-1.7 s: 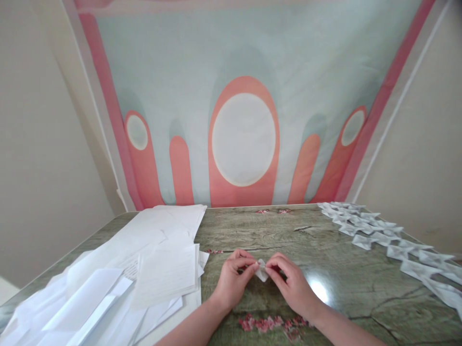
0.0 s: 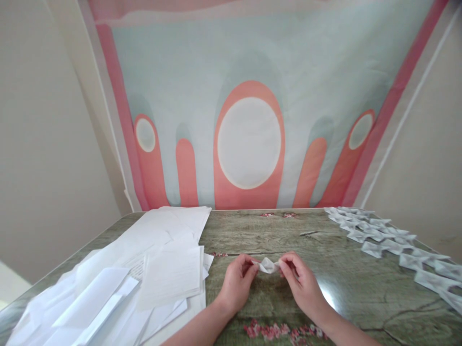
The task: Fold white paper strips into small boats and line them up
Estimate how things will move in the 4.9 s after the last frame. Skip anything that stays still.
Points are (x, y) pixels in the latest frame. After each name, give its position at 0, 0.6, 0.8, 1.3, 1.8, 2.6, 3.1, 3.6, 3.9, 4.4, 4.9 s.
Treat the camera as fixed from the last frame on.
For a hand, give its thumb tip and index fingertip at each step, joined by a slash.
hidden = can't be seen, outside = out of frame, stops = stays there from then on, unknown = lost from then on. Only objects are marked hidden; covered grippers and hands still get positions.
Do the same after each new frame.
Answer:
folded white paper boat: (268, 266) (268, 261) (268, 261) (268, 261) (265, 270) (290, 256) (271, 280) (274, 285) (275, 285) (274, 283) (272, 286)
left hand: (259, 266)/(259, 267) (257, 262)/(253, 263) (257, 261)/(253, 263) (259, 263)/(258, 264) (256, 266)/(261, 266) (259, 268)/(261, 261) (272, 297)/(267, 266) (270, 291)/(270, 272) (270, 287)/(271, 273) (272, 292)/(271, 283) (271, 291)/(269, 293)
right hand: (282, 264)/(281, 268) (285, 259)/(282, 262) (286, 258)/(282, 262) (284, 259)/(281, 263) (278, 266)/(277, 271) (299, 253)/(300, 256) (284, 276)/(283, 280) (283, 298)/(278, 280) (281, 295)/(277, 282) (280, 289)/(276, 282) (277, 288)/(279, 296)

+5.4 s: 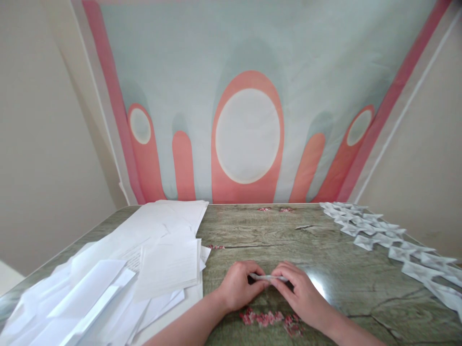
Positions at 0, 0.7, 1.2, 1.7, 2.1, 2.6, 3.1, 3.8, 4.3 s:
folded white paper boat: (268, 278) (270, 281) (270, 273) (271, 269) (268, 259) (268, 265) (267, 268) (269, 268) (270, 262)
left hand: (267, 284)/(266, 285) (265, 285)/(267, 288) (263, 278)/(262, 277) (263, 273)/(261, 276) (258, 264)/(259, 267) (256, 264)/(260, 268) (257, 271)/(259, 272) (257, 268)/(260, 268) (255, 257)/(260, 261)
right hand: (273, 279)/(274, 287) (272, 284)/(268, 283) (276, 279)/(271, 268) (279, 273)/(275, 266) (284, 262)/(279, 261) (280, 267)/(275, 268) (277, 271)/(274, 272) (284, 268)/(281, 270) (286, 260)/(282, 266)

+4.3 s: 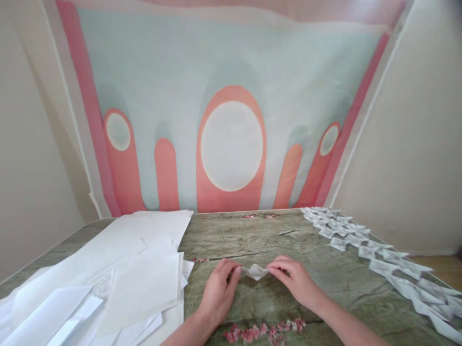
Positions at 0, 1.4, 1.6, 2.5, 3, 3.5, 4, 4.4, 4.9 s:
folded white paper boat: (256, 272) (366, 251) (366, 250) hidden hidden hidden hidden hidden hidden
white paper sheet with printed text: (144, 289) (144, 289) (144, 289) (144, 289) (144, 289) (144, 289) (140, 290) (150, 267) (231, 296)
left hand: (240, 269)/(246, 272) (240, 275)/(246, 276) (240, 275)/(246, 276) (239, 278)/(247, 276) (208, 299)/(210, 262) (164, 310)/(166, 270) (160, 308)/(168, 283) (160, 264)/(165, 266) (239, 263)/(241, 270)
right hand: (271, 269)/(267, 275) (365, 252)/(361, 254) (364, 252)/(360, 253) (305, 279)/(300, 278) (249, 302)/(239, 297) (249, 300)/(242, 297) (250, 300)/(241, 294) (251, 297)/(241, 287) (264, 289)/(249, 288)

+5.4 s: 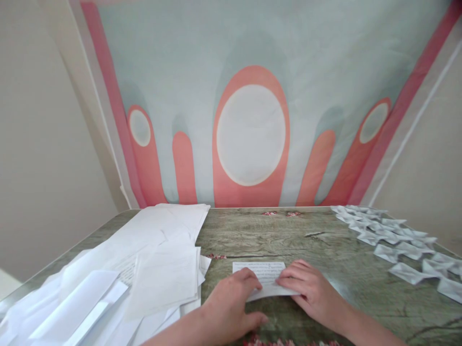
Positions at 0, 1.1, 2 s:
white paper sheet with printed text: (261, 280) (266, 269) (266, 271)
left hand: (264, 320)/(265, 293) (249, 276)/(255, 265) (280, 340)/(276, 284)
right hand: (289, 288)/(276, 288) (286, 265)/(287, 273) (286, 264)/(285, 269)

